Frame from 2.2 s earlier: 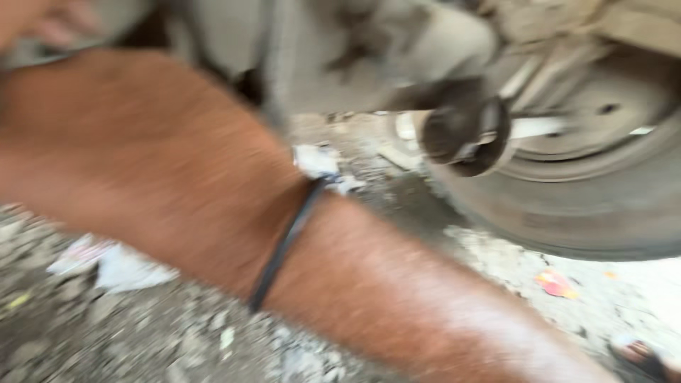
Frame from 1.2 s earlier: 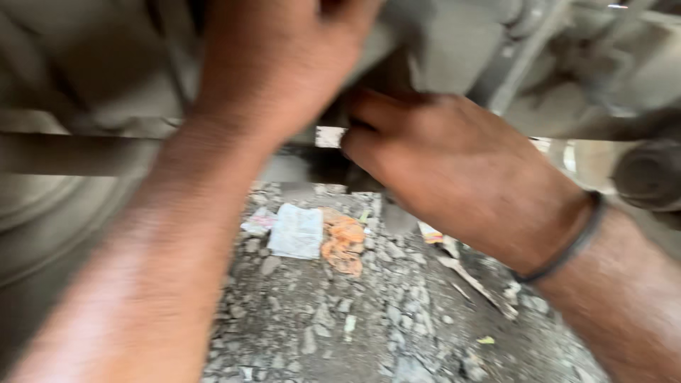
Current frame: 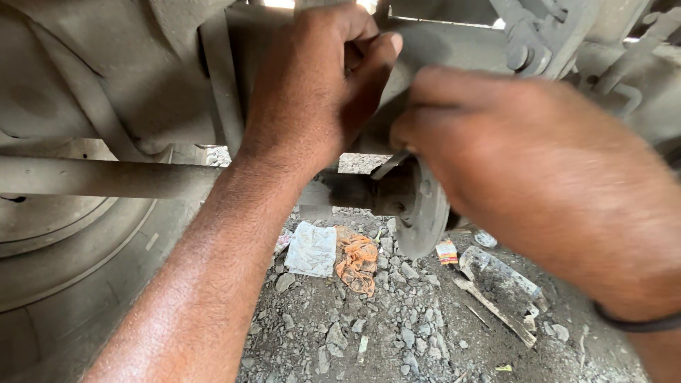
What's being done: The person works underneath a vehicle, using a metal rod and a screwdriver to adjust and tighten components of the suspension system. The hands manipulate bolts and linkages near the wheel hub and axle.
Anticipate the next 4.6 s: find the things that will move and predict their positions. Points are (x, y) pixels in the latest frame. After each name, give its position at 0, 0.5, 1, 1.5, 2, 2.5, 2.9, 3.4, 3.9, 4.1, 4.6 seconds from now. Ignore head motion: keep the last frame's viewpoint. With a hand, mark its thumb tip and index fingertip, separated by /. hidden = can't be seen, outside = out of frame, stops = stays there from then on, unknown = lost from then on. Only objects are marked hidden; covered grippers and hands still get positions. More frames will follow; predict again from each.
thin flat metal tool: (389, 166) hidden hidden hidden (365, 149) (363, 158) (362, 165) (365, 166) (368, 166) (369, 182) (374, 185)
left hand: (394, 43)/(370, 67) (414, 47)/(387, 64) (371, 115)/(373, 124) (366, 46)/(372, 118) (346, 131)/(337, 136) (355, 168)/(351, 162) (345, 160)/(346, 153) (354, 165)/(357, 155) (367, 170)/(355, 165) (374, 180)/(359, 176) (358, 168)/(362, 178)
right hand: (435, 159)/(413, 144) (438, 157)/(412, 133) (395, 148)/(404, 106) (388, 127)/(402, 107) (397, 104)/(400, 83) (417, 70)/(433, 53) (416, 79)/(429, 63) (417, 75)/(428, 65) (418, 79)/(430, 65) (418, 80)/(426, 70) (416, 86)/(426, 76)

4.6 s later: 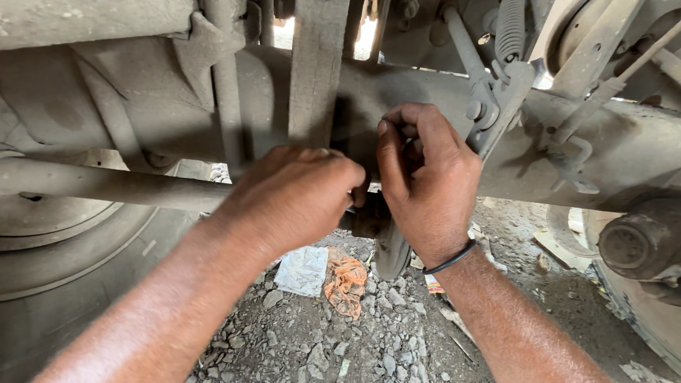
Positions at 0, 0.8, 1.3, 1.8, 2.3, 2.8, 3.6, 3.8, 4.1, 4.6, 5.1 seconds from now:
thin flat metal tool: (351, 211) (343, 205) (338, 201) (342, 205) (345, 195) hidden hidden hidden hidden hidden (351, 216)
left hand: (337, 195)/(341, 204) (326, 195)/(334, 198) (329, 201)/(325, 193) (341, 202)/(345, 198) (336, 191)/(333, 178) (342, 184)/(349, 176) (336, 177)/(337, 159) (356, 179)/(356, 161) (351, 176)/(346, 164) (346, 197)/(349, 188) (339, 203)/(342, 207)
right hand: (387, 129)/(395, 122) (385, 125)/(392, 118) (379, 129)/(387, 115) (386, 122)/(390, 116) (390, 118)/(391, 122) (386, 119)/(388, 123) (384, 116)/(387, 123) (382, 118)/(384, 122) (379, 117)/(381, 121) (382, 114)/(382, 116) (379, 116)/(382, 123)

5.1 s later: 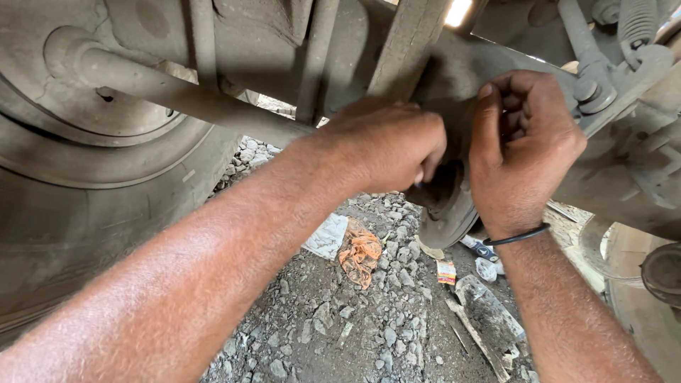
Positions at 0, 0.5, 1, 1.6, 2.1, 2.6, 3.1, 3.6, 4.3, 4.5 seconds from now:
thin flat metal tool: (419, 186) (417, 172) (414, 158) (404, 155) (395, 152) hidden hidden hidden (455, 183) (441, 175)
left hand: (410, 171)/(412, 176) (422, 148)/(421, 150) (406, 145)/(407, 136) (428, 139)/(426, 133) (385, 134)/(393, 129) (407, 147)/(406, 140) (410, 143)/(414, 138) (534, 159)/(531, 146) (447, 180)/(448, 174) (436, 176)/(441, 168)
right hand: (494, 84)/(496, 93) (495, 89)/(494, 93) (527, 77)/(533, 74) (515, 80)/(512, 79) (508, 76)/(509, 90) (509, 78)/(506, 91) (507, 78)/(508, 97) (552, 75)/(557, 68) (580, 80)/(579, 96) (561, 74)/(554, 89)

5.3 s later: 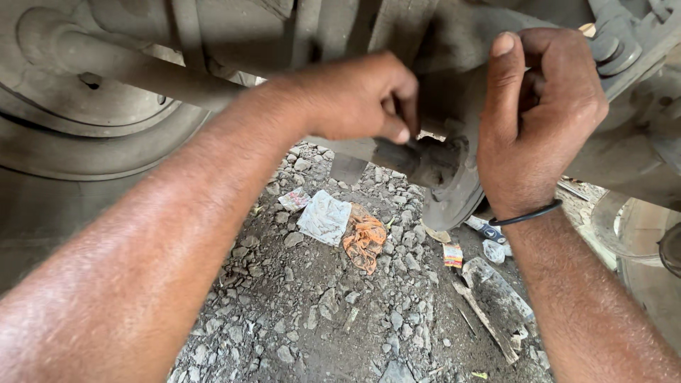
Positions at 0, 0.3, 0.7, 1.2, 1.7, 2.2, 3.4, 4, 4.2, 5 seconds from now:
thin flat metal tool: (412, 144) (407, 138) (409, 138) (412, 137) (414, 136) (400, 154) hidden hidden hidden hidden
left hand: (413, 144)/(411, 134) (392, 121)/(400, 110) (393, 172)/(392, 166) (408, 126)/(406, 116) (411, 121)/(419, 96) (394, 152)/(397, 157) (412, 144)/(404, 127) (408, 144)/(405, 129) (375, 129)/(370, 120) (212, 72)/(214, 69)

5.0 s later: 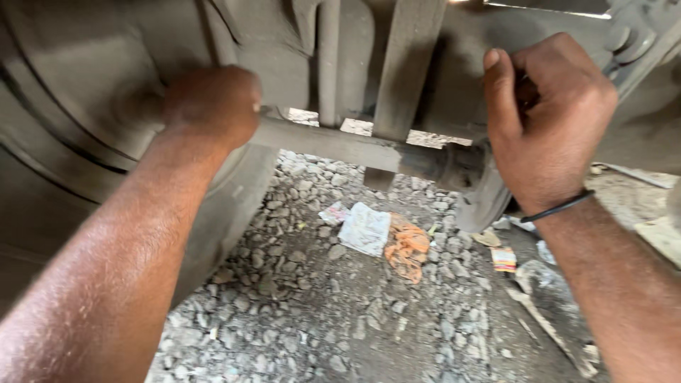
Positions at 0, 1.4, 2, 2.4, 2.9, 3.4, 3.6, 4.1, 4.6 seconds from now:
thin flat metal tool: hidden hidden (241, 139) (245, 134) (305, 145) (247, 147) (344, 173) (281, 148) (242, 133)
left hand: (248, 114)/(250, 111) (263, 151)/(268, 136) (244, 164)/(244, 144) (242, 161)/(236, 137) (286, 183)/(295, 152) (247, 162)/(260, 165) (334, 195)/(331, 195) (299, 168)/(305, 179) (254, 157)/(261, 165)
right hand: (507, 62)/(509, 81) (487, 71)/(497, 89) (487, 67)/(491, 79) (497, 71)/(505, 93) (491, 81)/(499, 106) (494, 81)/(502, 108) (486, 79)/(498, 106) (488, 72)/(499, 96) (487, 70)/(497, 96)

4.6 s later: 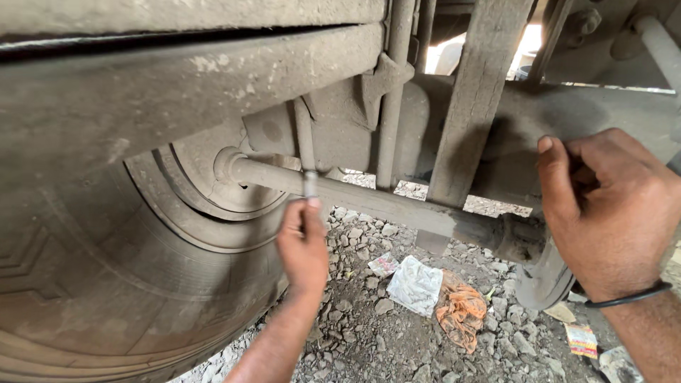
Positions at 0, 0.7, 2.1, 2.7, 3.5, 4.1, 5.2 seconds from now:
thin flat metal tool: (311, 186) (249, 173) (234, 159) (390, 209) (469, 248) (385, 183) hidden
left hand: (319, 207)/(325, 215) (256, 188)/(262, 196) (236, 171)/(230, 184) (391, 233)/(379, 239) (439, 274)/(450, 236) (368, 204)/(366, 209) (340, 194)/(344, 191)
right hand: (551, 146)/(563, 169) (555, 147)/(562, 171) (547, 149)/(560, 165) (520, 147)/(534, 162) (544, 153)/(558, 174) (549, 147)/(552, 174) (549, 146)/(562, 171)

